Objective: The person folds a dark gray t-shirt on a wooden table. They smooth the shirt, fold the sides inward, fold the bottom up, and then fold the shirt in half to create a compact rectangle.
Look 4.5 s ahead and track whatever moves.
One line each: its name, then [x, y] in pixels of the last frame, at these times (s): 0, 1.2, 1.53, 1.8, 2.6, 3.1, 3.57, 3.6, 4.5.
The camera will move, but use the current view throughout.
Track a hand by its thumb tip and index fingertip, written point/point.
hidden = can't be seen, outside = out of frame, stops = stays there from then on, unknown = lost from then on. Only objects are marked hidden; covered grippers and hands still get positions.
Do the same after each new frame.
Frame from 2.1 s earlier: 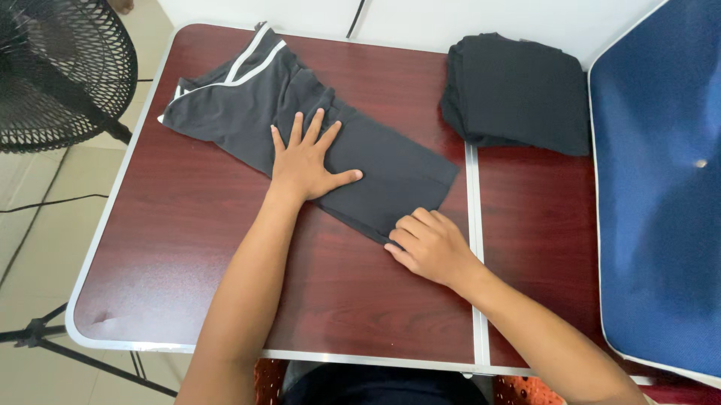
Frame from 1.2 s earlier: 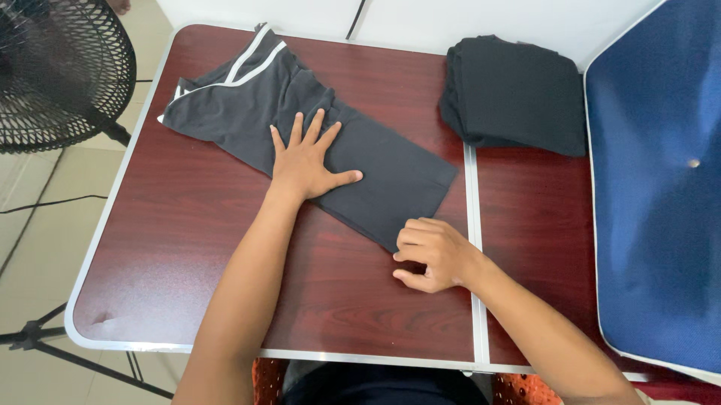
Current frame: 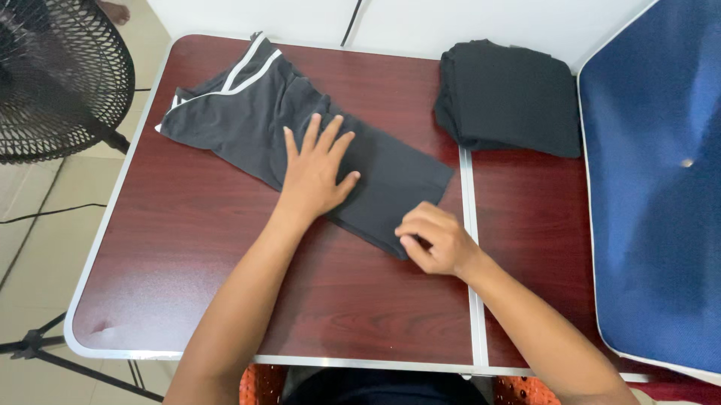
dark gray t-shirt with white trim: [305, 150] [307, 151] [307, 150] [309, 151] [304, 156] [311, 161] [312, 157] [313, 156] [328, 165]
left hand: [360, 181]/[349, 132] [400, 274]/[407, 199] [418, 256]/[417, 237] [415, 255]/[413, 248] [345, 178]/[323, 140] [260, 139]/[234, 113] [198, 124]/[187, 117] [197, 125]/[187, 117] [190, 114]/[191, 119]
right hand: [402, 236]/[401, 231] [447, 181]/[451, 181] [448, 180]/[453, 181] [449, 178]/[454, 178] [405, 218]/[400, 180] [425, 228]/[421, 192] [316, 175]/[300, 143] [308, 168]/[292, 136] [298, 128]/[291, 101]

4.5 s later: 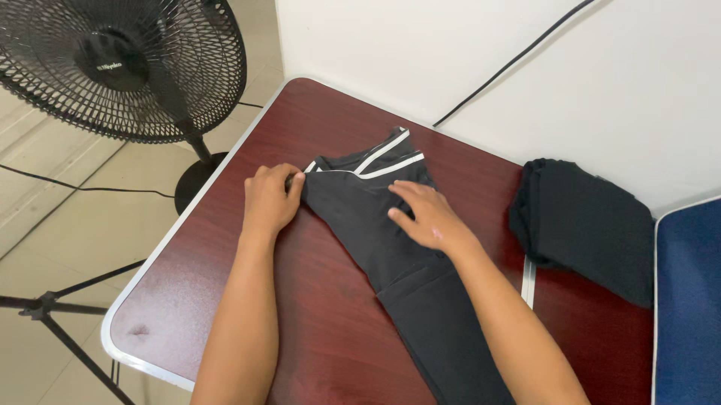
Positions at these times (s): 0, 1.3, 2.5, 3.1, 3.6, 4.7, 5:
dark gray t-shirt with white trim: [410, 256] [416, 259] [425, 271] [423, 295] [419, 297] [418, 300] [420, 294]
left hand: [303, 172]/[300, 175] [322, 174]/[311, 174] [427, 219]/[425, 180] [401, 244]/[396, 210] [389, 247]/[383, 206] [387, 246]/[374, 202] [389, 247]/[377, 202]
right hand: [392, 211]/[392, 183] [418, 167]/[424, 152] [424, 310]/[425, 262] [416, 287]/[414, 243] [406, 237]/[416, 194] [387, 228]/[384, 195] [395, 231]/[399, 190]

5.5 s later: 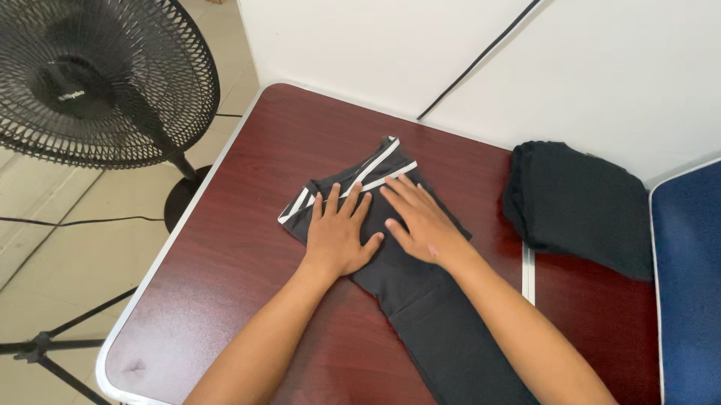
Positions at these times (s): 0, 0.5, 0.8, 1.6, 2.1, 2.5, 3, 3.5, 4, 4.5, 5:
dark gray t-shirt with white trim: [417, 281] [417, 284] [418, 287] [421, 285] [419, 284] [404, 275] [405, 273] [420, 299] [425, 306] [393, 282] [426, 294]
left hand: [379, 238]/[366, 194] [312, 188]/[291, 156] [394, 244]/[380, 196] [396, 251]/[381, 201] [390, 246]/[382, 197] [372, 235]/[371, 190] [437, 295]/[435, 244] [454, 325]/[445, 268] [470, 317]/[472, 281] [354, 267]/[330, 241] [384, 246]/[358, 220]
right hand: [392, 223]/[389, 187] [391, 245]/[385, 207] [392, 253]/[387, 212] [372, 192]/[366, 164] [438, 242]/[437, 204] [515, 363]/[504, 323] outside/[492, 404] outside [546, 320]/[537, 315] [391, 227]/[382, 204] [443, 282]/[452, 249]

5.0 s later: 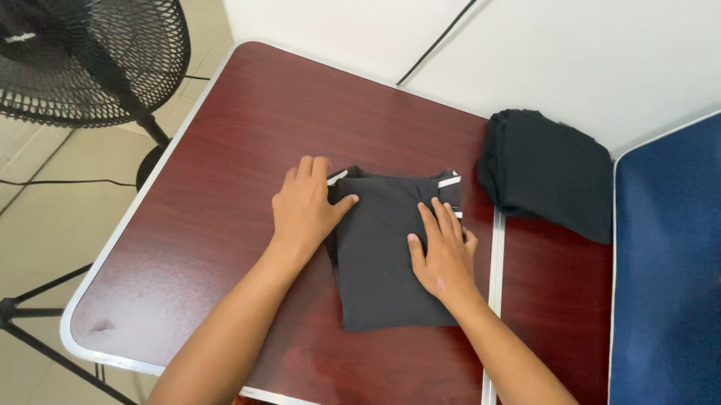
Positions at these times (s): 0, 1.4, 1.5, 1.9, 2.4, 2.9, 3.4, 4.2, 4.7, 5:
dark gray t-shirt with white trim: [394, 247] [398, 246] [397, 246] [399, 246] [398, 243] [402, 241] [403, 237] stops
left hand: [353, 200]/[326, 175] [358, 190]/[357, 178] [359, 191]/[358, 179] [360, 189]/[351, 178] [356, 185]/[343, 189] [361, 184]/[355, 185] [366, 177]/[360, 177] [361, 181]/[353, 176] [358, 180]/[347, 173] [399, 216]/[391, 186]
right hand: [411, 237]/[421, 205] [438, 221]/[450, 214] [439, 220]/[447, 217] [429, 221]/[449, 216] [445, 214]/[451, 214] [454, 213]/[459, 215] [461, 211]/[458, 213] [457, 211]/[451, 204] [444, 213]/[446, 193] [416, 232]/[424, 195]

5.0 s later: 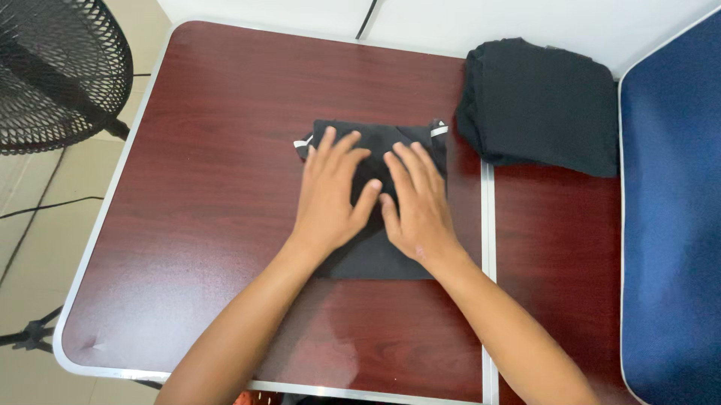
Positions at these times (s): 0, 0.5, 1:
left hand: [369, 182]/[356, 150] [351, 172]/[327, 130] [350, 171]/[345, 135]
right hand: [391, 196]/[393, 155] [404, 184]/[420, 144] [359, 198]/[361, 147]

